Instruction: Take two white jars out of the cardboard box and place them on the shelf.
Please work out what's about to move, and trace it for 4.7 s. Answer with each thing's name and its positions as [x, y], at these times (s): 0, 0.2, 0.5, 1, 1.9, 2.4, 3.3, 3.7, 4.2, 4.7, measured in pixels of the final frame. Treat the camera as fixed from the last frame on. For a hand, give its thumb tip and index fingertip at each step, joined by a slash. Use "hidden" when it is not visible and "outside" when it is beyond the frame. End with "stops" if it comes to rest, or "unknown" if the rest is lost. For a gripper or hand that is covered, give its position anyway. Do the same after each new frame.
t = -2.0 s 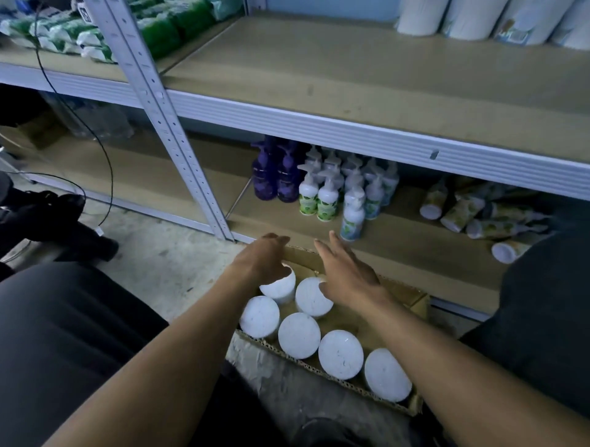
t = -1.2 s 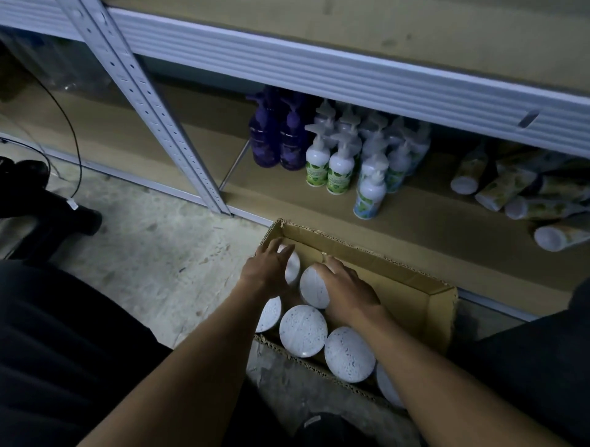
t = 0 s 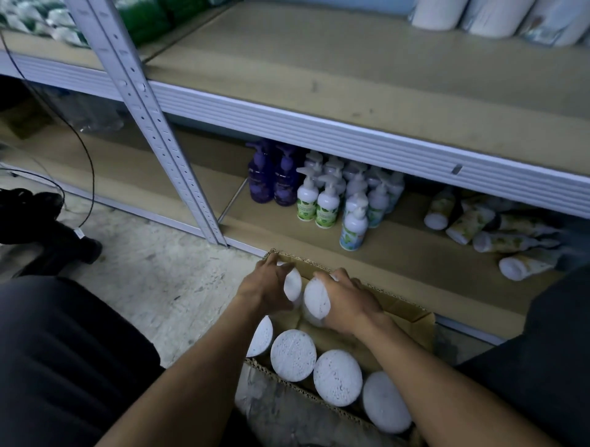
white jar: [290, 288] [293, 280] [291, 276] [333, 235] outside outside outside outside outside outside
white jar: [318, 300] [322, 294] [329, 296] [415, 276] outside outside outside outside outside outside
left hand: [293, 305]/[294, 260] [293, 300]/[296, 250] [296, 295]/[297, 238] [357, 266]/[354, 187] outside outside outside outside outside outside
right hand: [312, 317]/[315, 271] [321, 315]/[320, 263] [333, 315]/[328, 249] [401, 295]/[401, 210] outside outside outside outside outside outside

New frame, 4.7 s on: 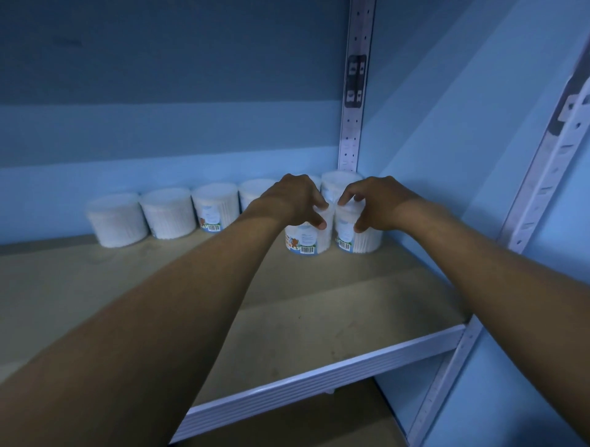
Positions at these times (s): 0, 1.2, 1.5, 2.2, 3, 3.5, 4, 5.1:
white jar: [309, 232] [316, 222] [318, 213] [320, 208] stops
white jar: [357, 230] [359, 216] [352, 211] [364, 208] stops
left hand: [326, 226]/[323, 203] [336, 211]/[331, 189] [324, 230]/[315, 202] [167, 426]/[178, 346] outside outside outside outside
right hand: [356, 230]/[339, 204] [353, 222]/[347, 192] [337, 220]/[339, 190] [223, 398]/[217, 322] outside outside outside outside

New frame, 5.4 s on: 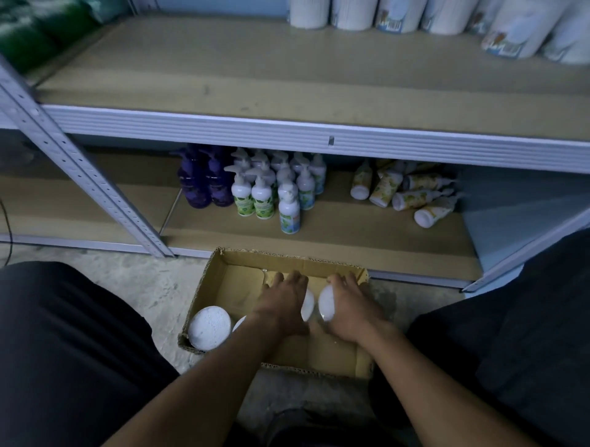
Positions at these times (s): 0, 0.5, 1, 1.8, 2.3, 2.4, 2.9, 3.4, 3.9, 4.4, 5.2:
white jar: [305, 305] [307, 232] [400, 65] [424, 43] [417, 68] [418, 68] [414, 63] [413, 49] [418, 34] [419, 25] [416, 22]
white jar: [327, 304] [358, 234] [501, 69] [519, 52] [512, 66] [505, 69] [486, 65] [471, 46] [464, 36] [463, 25] [460, 19]
left hand: [306, 328]/[303, 280] [310, 263]/[308, 204] [406, 107]/[414, 0] [458, 48]/outside [455, 69]/[438, 16] [441, 82]/[435, 24] [426, 80]/[426, 23] [427, 60]/[423, 13] [432, 41]/[427, 7] [434, 30]/outside [435, 23]/outside
right hand: [322, 322]/[329, 278] [342, 257]/[355, 199] [460, 101]/[478, 16] [483, 28]/[495, 24] [474, 85]/[490, 33] [489, 96]/[490, 38] [487, 76]/[482, 27] [478, 56]/[473, 25] [472, 44]/[469, 14] [476, 29]/[471, 8] [475, 21]/outside

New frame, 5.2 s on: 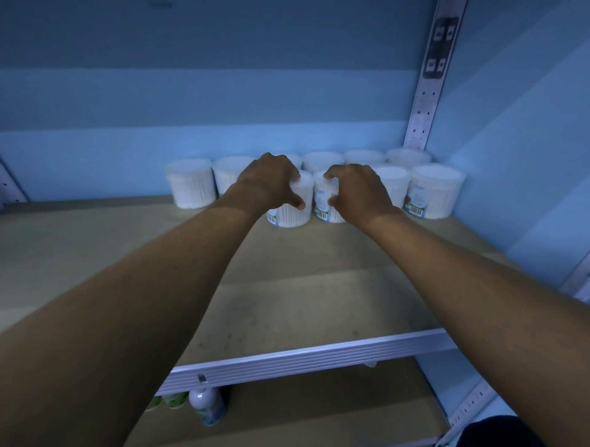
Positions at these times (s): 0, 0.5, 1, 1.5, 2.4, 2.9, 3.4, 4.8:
left hand: [306, 203]/[294, 175] [286, 206]/[282, 179] [217, 326]/[217, 286] outside outside outside outside outside
right hand: [341, 196]/[330, 178] [320, 210]/[323, 174] [266, 316]/[275, 262] outside/[166, 413] outside outside outside outside

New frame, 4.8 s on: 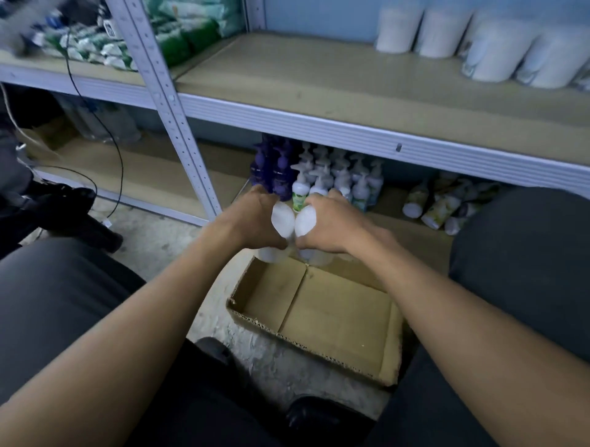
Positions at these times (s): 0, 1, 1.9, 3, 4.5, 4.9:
white jar: [278, 229] [390, 82] [389, 91] [391, 61] [394, 51] [382, 45]
white jar: [309, 230] [476, 81] [452, 88] [439, 58] [440, 42] [454, 38]
left hand: [287, 245]/[282, 202] [430, 67]/[414, 23] [406, 80]/[419, 49] [407, 46]/[412, 23] [412, 35]/[414, 14] [491, 27]/[491, 5]
right hand: [295, 244]/[307, 207] [445, 57]/[471, 34] [471, 85]/[453, 54] [451, 46]/[441, 22] [440, 44]/[446, 8] [528, 46]/[544, 5]

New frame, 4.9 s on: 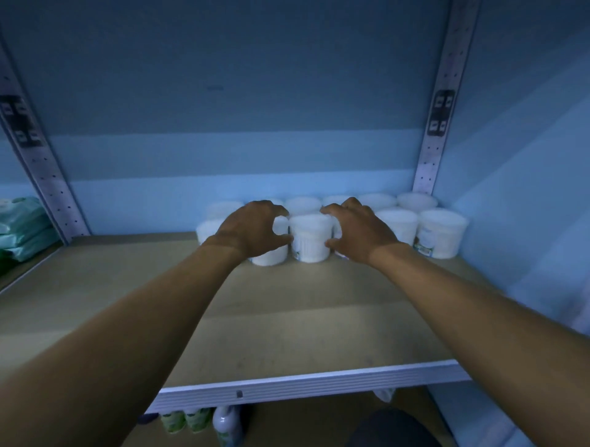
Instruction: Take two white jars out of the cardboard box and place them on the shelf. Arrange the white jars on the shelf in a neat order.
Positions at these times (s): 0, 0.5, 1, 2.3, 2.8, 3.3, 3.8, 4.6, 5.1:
white jar: [400, 226] [400, 226] [399, 234] [403, 250] [416, 270] [427, 287] [434, 292] [431, 299] [424, 302]
white jar: [441, 232] [441, 232] [438, 236] [453, 251] [477, 275] [495, 295] [516, 305] [516, 308] [508, 308]
left hand: [292, 237]/[287, 216] [392, 239]/[386, 210] [419, 236]/[414, 208] [420, 248]/[423, 219] [441, 273]/[442, 237] [457, 293]/[457, 253] [471, 311]/[460, 247] [488, 309]/[446, 243] [481, 308]/[432, 266]
right hand: [327, 242]/[325, 210] [423, 246]/[422, 208] [426, 241]/[431, 203] [442, 260]/[441, 222] [464, 283]/[464, 243] [485, 304]/[475, 254] [489, 298]/[496, 261] [495, 303]/[475, 247] [507, 312]/[468, 263]

